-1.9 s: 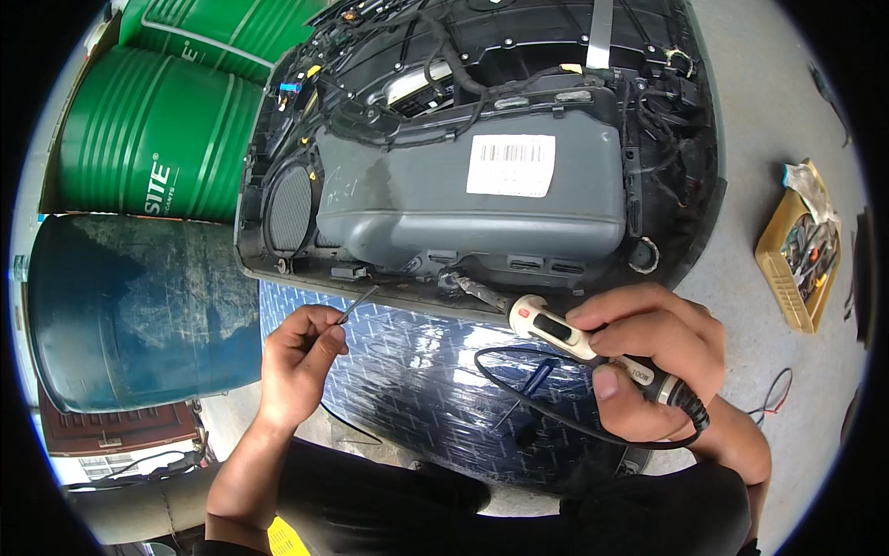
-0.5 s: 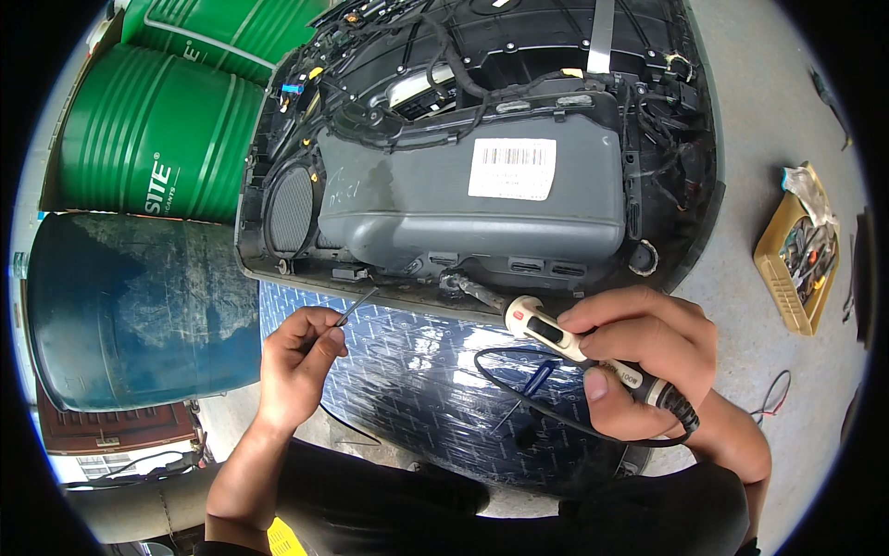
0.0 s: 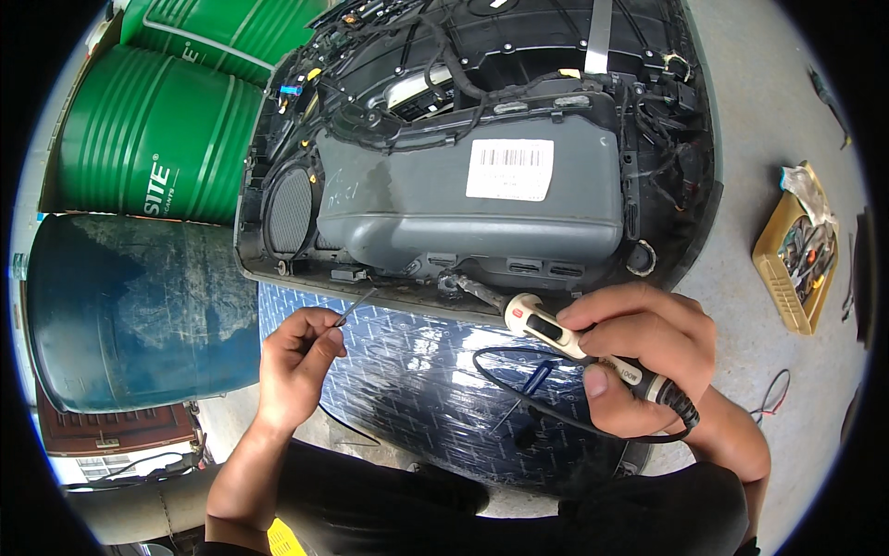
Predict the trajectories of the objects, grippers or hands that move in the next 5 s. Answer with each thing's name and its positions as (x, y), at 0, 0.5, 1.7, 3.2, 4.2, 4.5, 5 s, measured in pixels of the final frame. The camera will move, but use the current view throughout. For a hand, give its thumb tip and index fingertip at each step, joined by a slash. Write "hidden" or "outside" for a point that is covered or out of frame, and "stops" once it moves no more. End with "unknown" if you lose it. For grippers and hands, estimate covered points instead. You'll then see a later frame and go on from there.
corded soldering iron: (550, 331) (554, 334) (569, 319) (579, 200) (557, 213) stops
thin black plastic welding rod: (336, 324) (338, 325) (335, 352) (346, 330) stops
left hand: (337, 334)/(339, 325) (340, 332)/(343, 326) (354, 347)/(362, 333) (363, 289)/(374, 286) stops
right hand: (584, 370)/(590, 344) (590, 371)/(593, 348) (628, 367)/(634, 332) (641, 107)/(626, 144) (606, 124)/(607, 155) (598, 131)/(600, 157) (601, 123)/(600, 155)

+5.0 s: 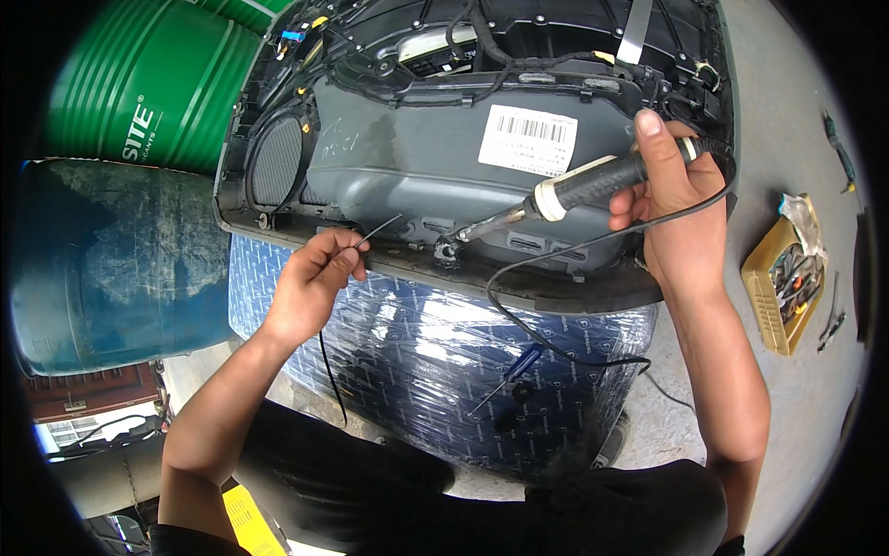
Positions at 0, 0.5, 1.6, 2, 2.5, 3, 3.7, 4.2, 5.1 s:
corded soldering iron: (574, 190) (574, 189) (727, 215) (724, 225) (725, 227) (724, 226) (711, 229) (737, 227) (634, 313)
thin black plastic welding rod: (324, 295) (323, 295) (353, 288) (374, 283) (375, 282) (373, 282) (313, 285) (320, 271) (340, 266)
left hand: (352, 251)/(364, 249) (353, 252)/(364, 248) (402, 271)/(404, 260) (437, 272)/(452, 252) (436, 270)/(451, 251) (435, 270)/(449, 252) (369, 261)/(379, 246) (382, 245)/(389, 232) (411, 263)/(418, 252)
right hand: (639, 108)/(628, 141) (641, 103)/(632, 131) (816, 249)/(796, 241) (813, 255)/(793, 247) (814, 258)/(792, 247) (814, 260)/(793, 246) (805, 265)/(781, 248) unknown

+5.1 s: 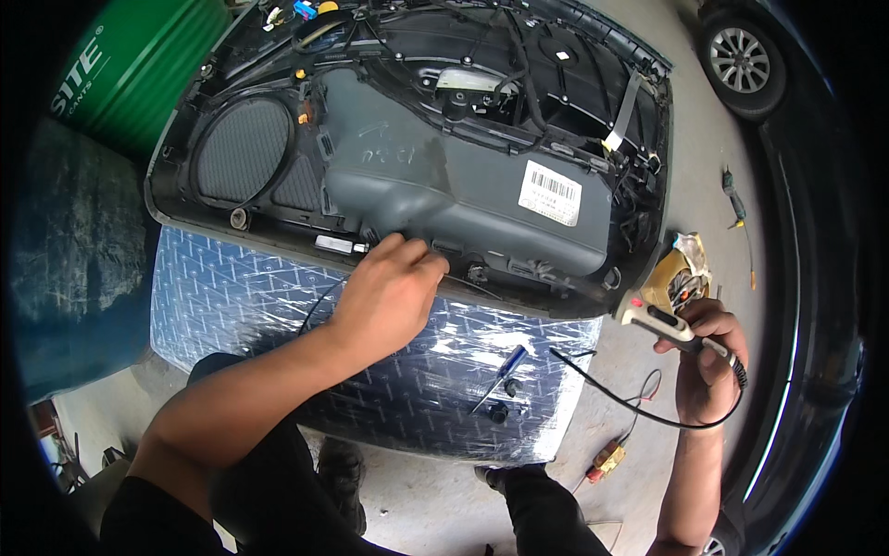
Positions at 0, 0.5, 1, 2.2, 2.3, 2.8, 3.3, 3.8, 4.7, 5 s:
corded soldering iron: (639, 313) (607, 305) (591, 307) (577, 303) (575, 303) (573, 311) (568, 320) (617, 301) (714, 253) (629, 298)
thin black plastic welding rod: (343, 281) (327, 276) (325, 275) (323, 278) (322, 279) (324, 279) (325, 279) (326, 285) (273, 274) (302, 262)
left hand: (426, 281)/(435, 271) (415, 274)/(421, 267) (412, 282)/(416, 275) (412, 277)/(419, 274) (412, 278)/(419, 274) (414, 277)/(419, 273) (413, 277)/(418, 273) (417, 272)/(424, 267) (405, 279)/(406, 272) (408, 274)/(409, 272)
right hand: (707, 357)/(692, 331) (679, 334)/(655, 315) (657, 339)/(635, 314) (641, 340)/(627, 314) (637, 339)/(623, 313) (638, 350)/(624, 326) (630, 363)/(612, 338) (672, 369)/(668, 335) (801, 340)/(775, 305) (693, 347)/(683, 318)

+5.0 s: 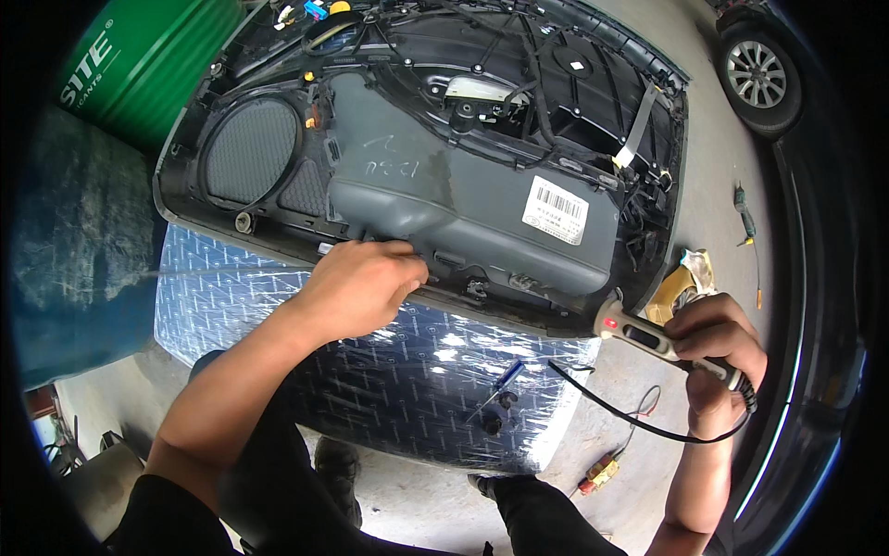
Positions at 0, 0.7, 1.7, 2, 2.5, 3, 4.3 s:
corded soldering iron: (625, 328) (565, 336) (556, 340) (555, 340) (553, 344) (553, 344) (545, 348)
right hand: (684, 383)/(678, 351) (624, 384)/(607, 354) (615, 393)/(599, 363) (613, 394)/(597, 364) (611, 395)/(595, 366) (610, 396)/(595, 367) (602, 403)/(588, 371)

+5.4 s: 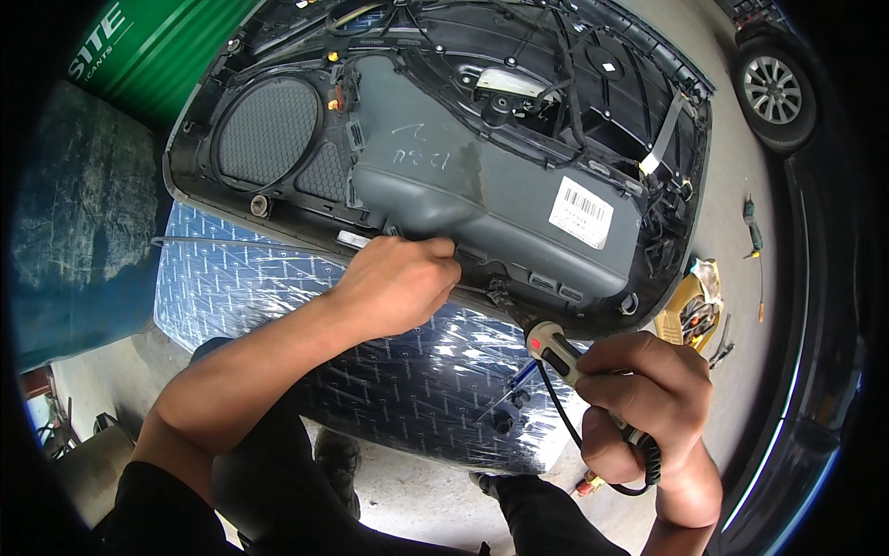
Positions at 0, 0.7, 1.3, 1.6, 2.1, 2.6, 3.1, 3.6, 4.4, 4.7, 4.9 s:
corded soldering iron: (556, 357) (558, 355) (562, 353) (567, 348) (570, 346) (579, 345) (585, 352) (594, 331) stops
right hand: (596, 415)/(589, 388) (598, 412)/(590, 384) (607, 407)/(600, 379) (607, 398)/(598, 373) (607, 392)/(600, 372) (621, 395)/(612, 369) (625, 398)/(622, 374) (648, 365)/(637, 344) stops

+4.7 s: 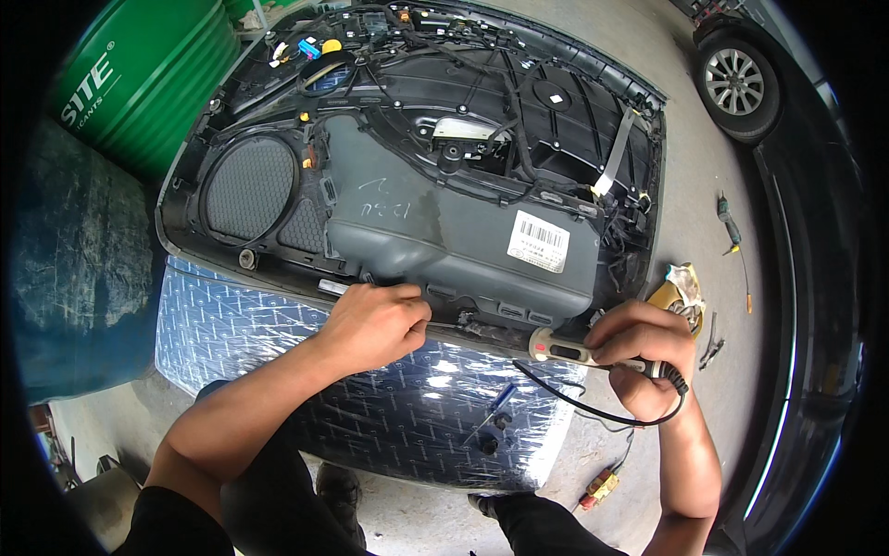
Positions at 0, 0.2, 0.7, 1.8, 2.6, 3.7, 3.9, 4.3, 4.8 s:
corded soldering iron: (558, 349) (553, 347) (546, 354) (541, 360) (555, 359) (561, 355) (574, 349) (721, 281) (717, 275)
thin black plastic welding rod: (306, 304) (306, 303) (305, 304) (306, 303) (306, 302) (308, 302) (307, 302) (310, 305) (314, 340)
left hand: (414, 325)/(417, 320) (414, 325)/(417, 320) (415, 325)/(418, 320) (415, 324)/(417, 319) (408, 320)/(404, 315) (408, 321)/(404, 316) (407, 322)/(403, 317) (404, 322)/(404, 315) (427, 352)/(428, 349)
right hand: (615, 375)/(599, 358) (611, 375)/(596, 357) (601, 380)/(584, 364) (595, 391)/(580, 374) (610, 390)/(597, 377) (617, 382)/(602, 368) (639, 371)/(630, 356) (801, 333)/(760, 291) (758, 352)/(728, 331)

